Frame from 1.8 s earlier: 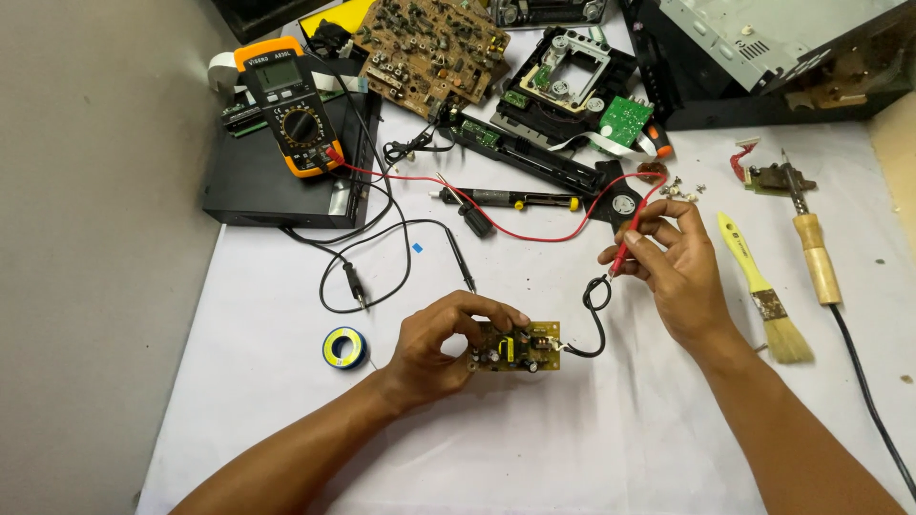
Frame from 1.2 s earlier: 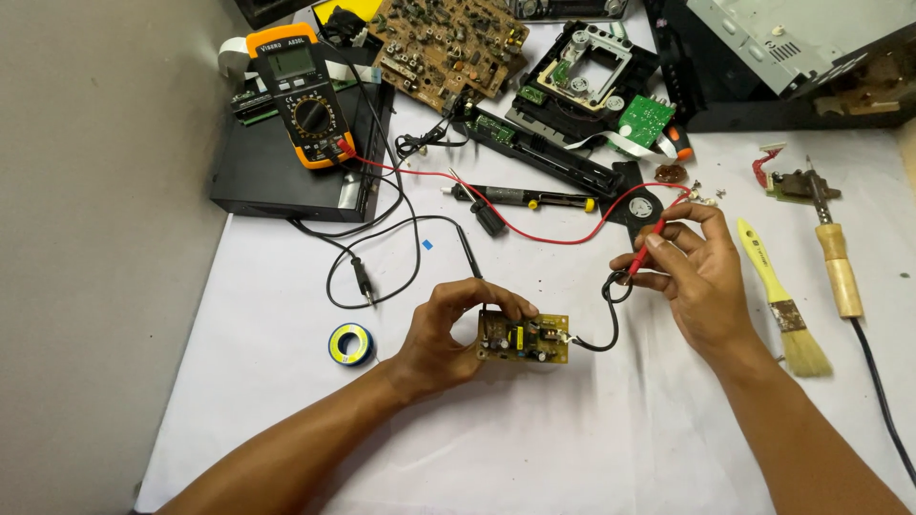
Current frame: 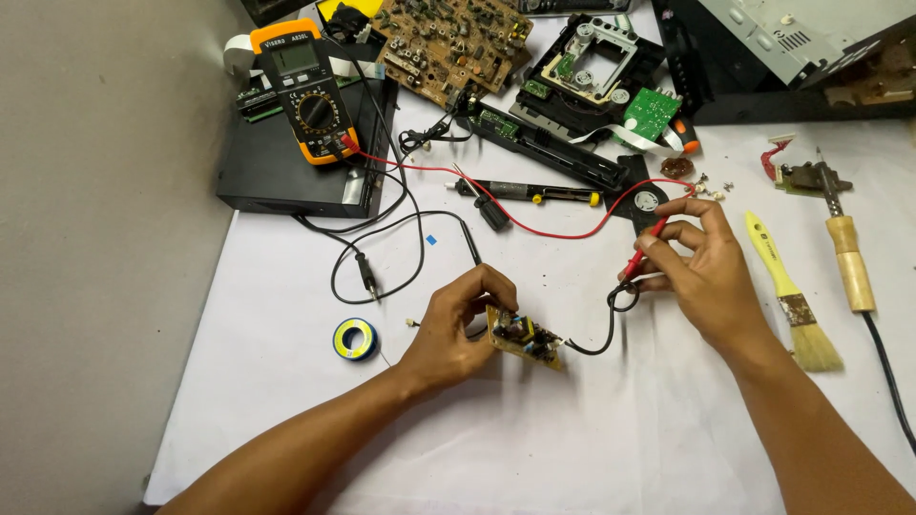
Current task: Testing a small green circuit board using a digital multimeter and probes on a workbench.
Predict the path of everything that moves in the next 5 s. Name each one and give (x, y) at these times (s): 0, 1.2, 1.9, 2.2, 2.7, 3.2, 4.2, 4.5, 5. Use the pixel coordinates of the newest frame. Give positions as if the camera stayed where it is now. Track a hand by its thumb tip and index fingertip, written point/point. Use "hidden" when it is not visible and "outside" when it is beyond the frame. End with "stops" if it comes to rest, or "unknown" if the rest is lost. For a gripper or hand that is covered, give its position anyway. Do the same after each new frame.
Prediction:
small green circuit board: (525, 339) (531, 298) (537, 300) (537, 300) (537, 300) (537, 300) (535, 305) (544, 304) (550, 306)
red multimeter probe: (643, 250) (639, 256) (640, 245) (641, 243) (627, 249) (629, 257) (618, 283) (605, 256) (621, 273)
black multimeter probe: (471, 245) (471, 245) (471, 245) (471, 245) (470, 241) (510, 245) (494, 255) (499, 266) (505, 270)
left hand: (501, 326)/(506, 312) (531, 338)/(474, 324) (506, 288)/(502, 256) (461, 252)/(461, 226) (472, 269)/(465, 251) (508, 258)/(503, 239) (497, 265)/(486, 255) (505, 277)/(494, 268) (515, 286)/(504, 274)
right hand: (643, 237)/(660, 214) (630, 252)/(653, 225) (635, 242)/(667, 216) (638, 237)/(639, 221) (628, 235)/(620, 244) (631, 243)/(615, 259) (604, 261)/(604, 284) (595, 236)/(592, 260) (615, 251)/(606, 285)

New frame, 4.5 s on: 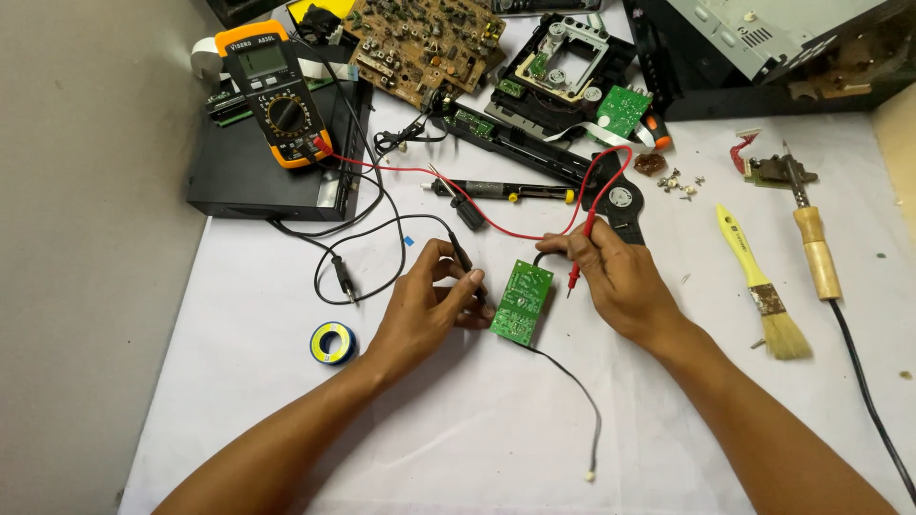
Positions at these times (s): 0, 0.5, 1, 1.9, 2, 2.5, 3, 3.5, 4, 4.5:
red multimeter probe: (581, 252) (597, 268) (602, 263) (606, 269) (605, 269) (598, 266) (600, 269) (590, 276) stops
black multimeter probe: (467, 265) (473, 268) (467, 250) (481, 227) stops
left hand: (483, 275)/(472, 267) (493, 284)/(483, 272) (492, 259)/(476, 244) (512, 251)/(492, 231) stops
right hand: (570, 232)/(569, 256) (591, 247)/(584, 280) (600, 233)/(585, 268) (610, 247)/(595, 278) (610, 247)/(594, 277) (581, 272)/(589, 267) (585, 269)/(586, 271) (579, 272)/(577, 280) stops

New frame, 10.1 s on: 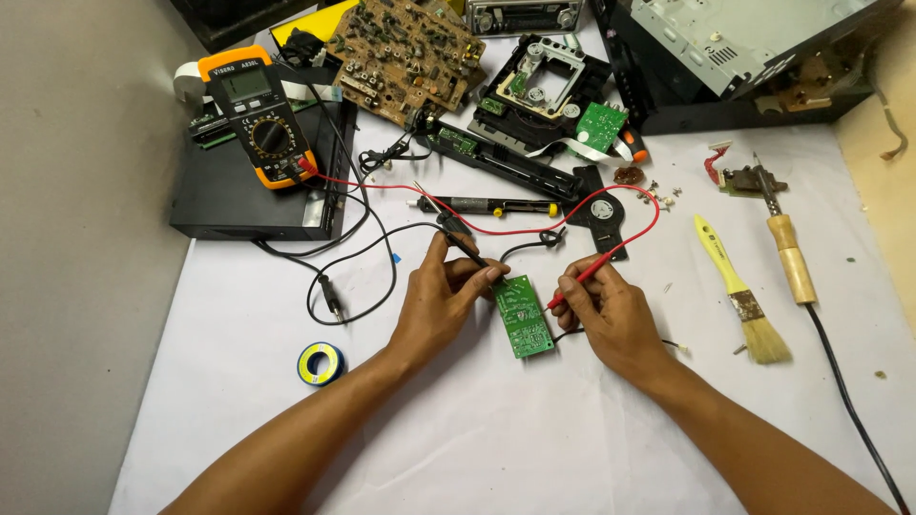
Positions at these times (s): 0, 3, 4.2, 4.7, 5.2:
black multimeter probe: (471, 253) (445, 285) (467, 249) (469, 252) (475, 253)
left hand: (500, 270)/(478, 250) (464, 285)/(438, 292) (484, 264)/(475, 246) (486, 263)/(479, 252) (492, 264)/(483, 250)

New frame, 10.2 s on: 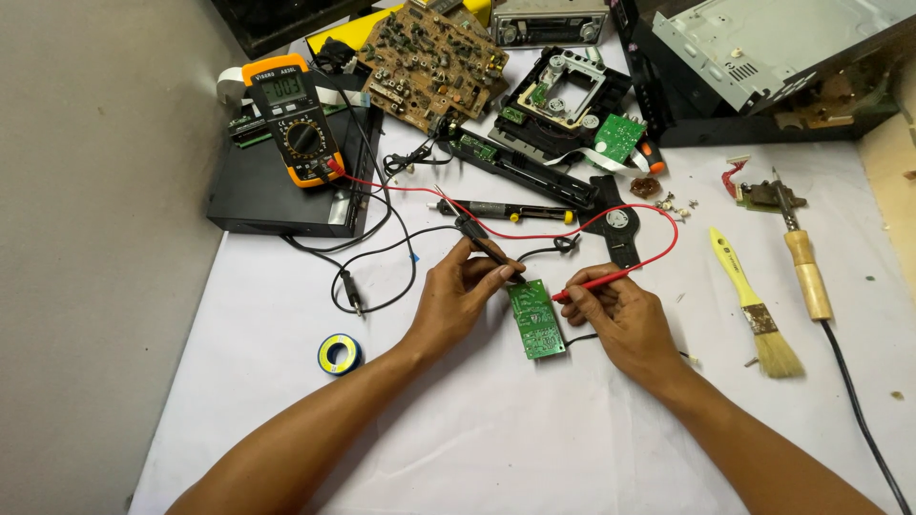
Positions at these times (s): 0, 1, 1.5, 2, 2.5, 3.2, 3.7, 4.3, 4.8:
red multimeter probe: (591, 283) (592, 284) (591, 283) (591, 283) (592, 284) (577, 308) stops
right hand: (573, 287)/(571, 288) (574, 288)/(571, 288) (574, 288)/(572, 288) (574, 288)/(572, 288) (575, 287)/(571, 288) (555, 315)/(557, 310) stops

